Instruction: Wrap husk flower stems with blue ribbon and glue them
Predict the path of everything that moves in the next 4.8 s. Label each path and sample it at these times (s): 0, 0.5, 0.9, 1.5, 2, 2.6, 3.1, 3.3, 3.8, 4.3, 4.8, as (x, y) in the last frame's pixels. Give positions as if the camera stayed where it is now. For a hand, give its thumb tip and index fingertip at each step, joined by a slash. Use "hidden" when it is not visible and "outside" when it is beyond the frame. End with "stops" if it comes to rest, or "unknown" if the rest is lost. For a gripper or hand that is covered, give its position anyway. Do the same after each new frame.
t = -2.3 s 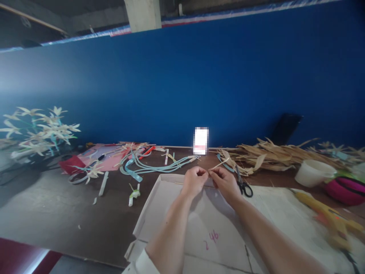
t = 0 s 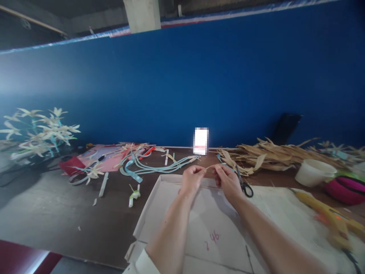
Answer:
thin husk flower stem: (212, 166) (202, 162) (181, 155) (169, 151) (173, 151) (177, 152) (180, 154) (181, 154) (182, 154) (184, 155) (188, 159)
left hand: (205, 170)/(206, 171) (198, 168)/(200, 169) (180, 162)/(180, 162) (170, 159)/(170, 160) (173, 158)/(173, 160) (177, 160)/(177, 160) (180, 162)/(179, 162) (181, 163)/(180, 163) (182, 163)/(181, 163) (183, 163)/(183, 164) (187, 166)/(187, 167)
right hand: (217, 166)/(214, 169) (237, 152)/(236, 152) (212, 157)/(210, 159) (199, 183)/(198, 185) (205, 196)/(197, 183) (205, 199)/(198, 186) (205, 199)/(199, 187) (205, 199)/(199, 187) (222, 171)/(215, 164) (235, 169)/(229, 164) (230, 196)/(220, 188)

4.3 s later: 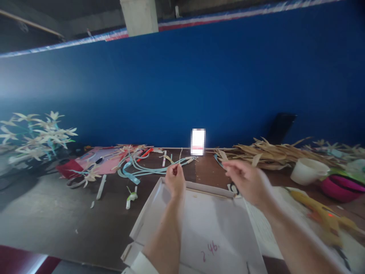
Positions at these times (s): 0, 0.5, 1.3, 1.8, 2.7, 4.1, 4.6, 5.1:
thin husk flower stem: (180, 157) (185, 160) (176, 169) (176, 170) (181, 170) (187, 179) stops
white cardboard tray: (196, 235) (197, 234) (174, 261) stops
left hand: (179, 165)/(179, 165) (183, 167)/(184, 168) (173, 178)/(173, 178) (173, 178)/(173, 179) (176, 182)/(177, 183) (180, 197)/(183, 195) stops
right hand: (229, 169)/(223, 165) (225, 196)/(216, 189) (229, 180)/(224, 178) (232, 196)/(229, 198) (232, 191)/(231, 193) (230, 195)/(228, 199) (243, 219)/(231, 223) (247, 215)/(249, 222)

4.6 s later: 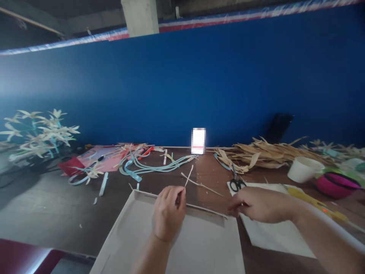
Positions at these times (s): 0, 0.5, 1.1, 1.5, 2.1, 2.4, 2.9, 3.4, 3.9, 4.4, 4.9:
thin husk flower stem: (189, 176) (189, 176) (189, 176) (188, 178) (189, 179) (190, 179) (186, 176) (187, 179) (186, 175) (170, 166) (169, 167)
wavy husk strip: (202, 185) (202, 185) (202, 185) (202, 185) (202, 185) (202, 185) (202, 185) (202, 185) (202, 185) (192, 187) (187, 184)
left hand: (183, 193)/(184, 192) (182, 193)/(184, 192) (182, 193)/(184, 192) (182, 193)/(184, 193) (182, 192)/(184, 192) (182, 192)/(184, 193) (180, 190)/(182, 191) (180, 190)/(183, 191) (177, 188)/(179, 188) (164, 182)/(164, 180) (164, 181)/(164, 181)
right hand: (242, 213)/(231, 217) (246, 209)/(248, 216) (235, 217)/(231, 211) (231, 214)/(230, 215) (228, 212)/(230, 218) (216, 213)/(212, 211) (210, 213)/(214, 217) (210, 218)/(212, 218) (215, 212)/(215, 217) (203, 210)/(204, 211) (200, 208)/(202, 208)

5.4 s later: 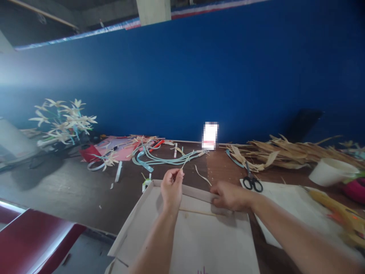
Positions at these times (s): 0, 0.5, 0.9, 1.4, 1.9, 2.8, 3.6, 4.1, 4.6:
thin husk flower stem: (187, 160) (189, 160) (190, 160) (193, 161) (196, 168) (197, 168) (193, 163) stops
wooden skewer: (196, 212) (196, 212) (196, 212) (196, 212) (196, 212) (196, 211) (209, 188) (224, 175) (223, 174)
left hand: (181, 171)/(181, 172) (182, 170)/(183, 171) (183, 171)/(184, 171) (185, 174)/(187, 174) (190, 177)/(191, 178) (189, 177)/(190, 179) (185, 175)/(186, 177) stops
right hand: (218, 202)/(218, 204) (216, 202)/(217, 203) (209, 199)/(214, 201) (209, 195)/(209, 200) (209, 194)/(208, 200) (206, 201)/(205, 202) (233, 188)/(230, 189) (236, 176)/(232, 176) (207, 200)/(210, 192)

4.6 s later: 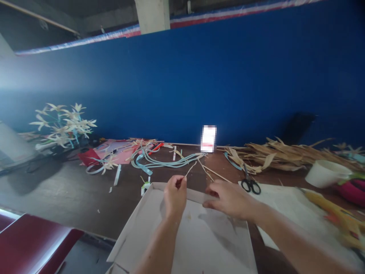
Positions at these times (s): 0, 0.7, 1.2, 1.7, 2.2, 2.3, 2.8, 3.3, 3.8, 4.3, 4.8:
thin husk flower stem: (191, 168) (193, 161) (215, 136) (223, 141) (229, 146) (229, 147) (226, 150) (222, 153) (220, 151) (216, 147) (210, 138)
white cardboard tray: (186, 245) (190, 237) (186, 160) (192, 147) (192, 151) (190, 154) (187, 156) (190, 161) (193, 163) (188, 156) (178, 143)
left hand: (184, 178)/(185, 180) (186, 169)/(186, 171) (205, 146)/(205, 148) (211, 150)/(210, 152) (213, 154)/(213, 156) (214, 155)/(214, 156) (211, 157)/(211, 157) (208, 157)/(208, 158) (205, 155)/(204, 157) (199, 154)/(199, 155) (195, 149)/(193, 148)
right hand: (206, 202)/(209, 194) (210, 199)/(213, 199) (220, 163)/(216, 164) (225, 162)/(218, 161) (227, 165)/(220, 165) (227, 166)/(220, 164) (223, 171)/(215, 168) (221, 184)/(218, 183) (224, 191)/(215, 184) (222, 183)/(214, 178) (217, 164)/(211, 162)

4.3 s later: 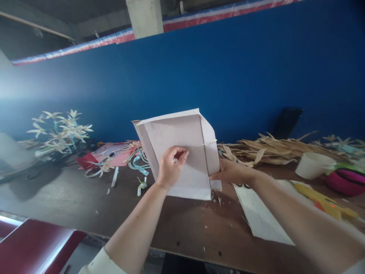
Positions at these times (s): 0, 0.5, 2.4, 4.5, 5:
thin husk flower stem: (202, 145) (195, 137) (200, 166) (195, 165) (195, 164)
white cardboard tray: (178, 155) (168, 143) (188, 233) stops
left hand: (187, 153)/(187, 153) (182, 148)/(181, 147) (191, 175)/(192, 177) (188, 175)/(189, 176) (187, 174)/(188, 175)
right hand: (210, 179)/(203, 174) (206, 161)/(201, 159) (245, 205)/(238, 202) (249, 169)/(248, 172) (239, 173)/(236, 172)

